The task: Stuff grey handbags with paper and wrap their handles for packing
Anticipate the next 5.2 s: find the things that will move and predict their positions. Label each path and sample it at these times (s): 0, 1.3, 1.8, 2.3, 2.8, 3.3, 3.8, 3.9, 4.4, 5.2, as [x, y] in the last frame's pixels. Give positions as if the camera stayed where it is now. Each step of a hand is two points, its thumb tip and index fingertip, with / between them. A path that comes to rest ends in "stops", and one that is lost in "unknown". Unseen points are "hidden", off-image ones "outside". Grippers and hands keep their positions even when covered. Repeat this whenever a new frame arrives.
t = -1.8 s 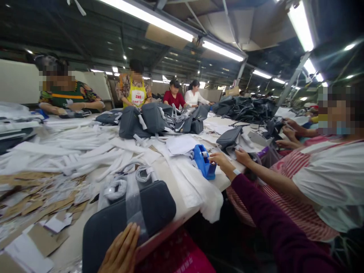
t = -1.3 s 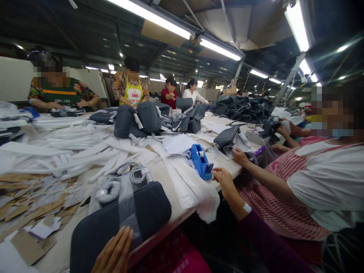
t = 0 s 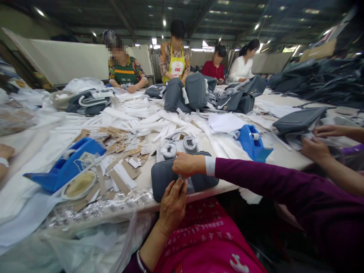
grey handbag with wrapped handles: [183, 174] [191, 171] [185, 171] [186, 170] [185, 172] [186, 172] [186, 172] [188, 171] [184, 172] [183, 171]
left hand: [183, 195]/[188, 182] [187, 201]/[189, 185] [184, 197]/[192, 185] [182, 197]/[192, 187] [163, 171]/[156, 165] [163, 173]/[158, 168] [165, 183]/[164, 167] [172, 192]/[186, 179] [177, 196]/[193, 184] [179, 198]/[193, 185]
right hand: [181, 173]/[181, 173] [190, 179]/[178, 174] [200, 182]/[189, 171] [203, 159]/[206, 146] [202, 159]/[205, 151] [202, 160]/[203, 153] [204, 161]/[203, 152] [203, 162]/[203, 152] [271, 134]/[269, 134] [271, 150]/[269, 150]

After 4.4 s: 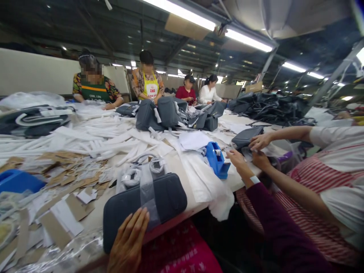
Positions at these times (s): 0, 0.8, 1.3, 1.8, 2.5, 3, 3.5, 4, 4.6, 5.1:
grey handbag with wrapped handles: [144, 202] [144, 202] [147, 201] [147, 204] [145, 204] [148, 204] [148, 206] [148, 205] [147, 210] [155, 183]
piece of clear tape: hidden [226, 166] [214, 178] [142, 213] [141, 216] hidden hidden hidden hidden hidden
left hand: [135, 237]/[152, 217] [137, 238]/[153, 218] [134, 242]/[152, 219] [137, 243]/[150, 224] [142, 240]/[151, 222] [139, 242]/[152, 221] [112, 217]/[104, 206] [115, 217]/[108, 206] [114, 232]/[104, 219] [145, 180]/[151, 166]
right hand: [226, 152]/[226, 151] [227, 167]/[227, 167] [215, 180]/[216, 182] [137, 212]/[146, 211] [136, 215]/[139, 221] [143, 176]/[142, 173] [170, 180]/[171, 174] [170, 182]/[168, 178] [170, 185]/[167, 179] [169, 183]/[166, 175]

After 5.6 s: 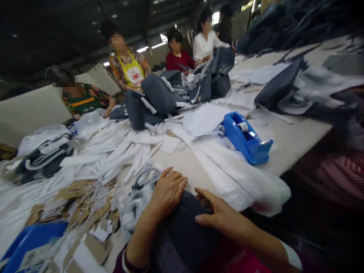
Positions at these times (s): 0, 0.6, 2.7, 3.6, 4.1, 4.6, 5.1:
grey handbag with wrapped handles: [173, 227] [181, 201] [153, 207] [182, 209] [186, 206] [184, 207] [182, 209]
white foam strip: hidden hidden [138, 141] [223, 200] [217, 183] stops
left hand: [185, 181]/[190, 183] [190, 186]/[195, 186] [193, 193]/[185, 196] [180, 184]/[185, 194] [181, 183]/[185, 193] [178, 184]/[184, 194] [195, 199]/[191, 195]
right hand: [196, 219]/[193, 189] [193, 207]/[191, 176] [136, 140]/[137, 137] [211, 187]/[202, 171] [211, 182]/[202, 169] [203, 235]/[197, 216] [197, 220]/[195, 225]

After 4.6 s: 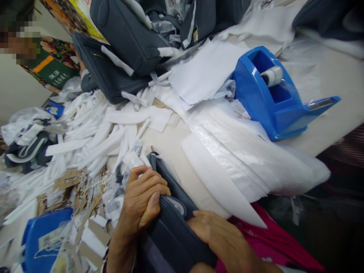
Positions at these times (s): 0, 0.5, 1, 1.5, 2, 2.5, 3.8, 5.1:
grey handbag with wrapped handles: [168, 229] [167, 224] [171, 221] [170, 222] [170, 222] [172, 223] [169, 229] outside
white foam strip: [219, 184] [219, 184] [221, 170] [210, 169] [217, 212] [200, 208] [182, 205] hidden
left hand: [158, 191]/[170, 200] [184, 215]/[181, 198] [182, 214]/[178, 202] [180, 218]/[174, 205] [177, 222]/[172, 207] [177, 211]/[175, 197] [169, 202]/[177, 197] [29, 239]/[23, 228]
right hand: outside/[187, 238] [189, 236]/[188, 236] [207, 180]/[197, 162] [203, 166]/[202, 144] [187, 192]/[177, 183] [171, 187]/[164, 179] [190, 213]/[195, 212] outside

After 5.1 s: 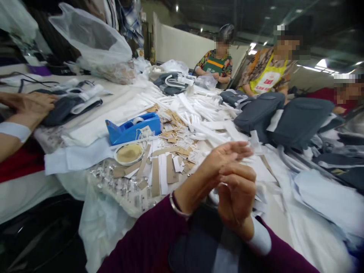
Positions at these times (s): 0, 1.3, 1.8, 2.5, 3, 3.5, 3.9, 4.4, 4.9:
grey handbag with wrapped handles: [213, 239] [205, 215] [211, 207] [223, 198] [225, 205] [219, 222] [215, 225] [206, 220] [207, 223]
white foam strip: hidden hidden hidden [217, 129] [208, 106] [158, 173] [159, 171] [150, 227] [169, 233]
left hand: [226, 151]/[227, 143] [191, 234]/[186, 194] unknown
right hand: [224, 180]/[220, 176] [181, 200]/[186, 204] [182, 199]/[189, 205] [178, 193]/[192, 197] [180, 198]/[192, 200] [183, 198]/[191, 203] [185, 198]/[193, 207] [197, 195]/[203, 208] [195, 196]/[202, 210]

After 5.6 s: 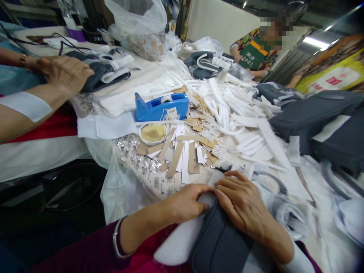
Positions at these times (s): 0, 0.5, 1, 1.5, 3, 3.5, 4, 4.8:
grey handbag with wrapped handles: [236, 235] [235, 236] [233, 231] [238, 236] [250, 230] [266, 253] [264, 271] outside
white foam strip: [188, 230] [194, 214] [209, 200] [214, 195] [225, 176] hidden hidden hidden
left hand: [208, 209]/[223, 194] [181, 232]/[200, 237] [205, 223]/[203, 222] [212, 219]/[216, 201] [218, 197]/[223, 189] [231, 228]/[221, 192] [245, 236]/[217, 187] [278, 261]/[255, 223]
right hand: [218, 192]/[218, 204] [217, 190]/[220, 205] [222, 198]/[222, 203] [221, 210]/[219, 212] [218, 211]/[218, 215] [239, 191]/[233, 192] unknown

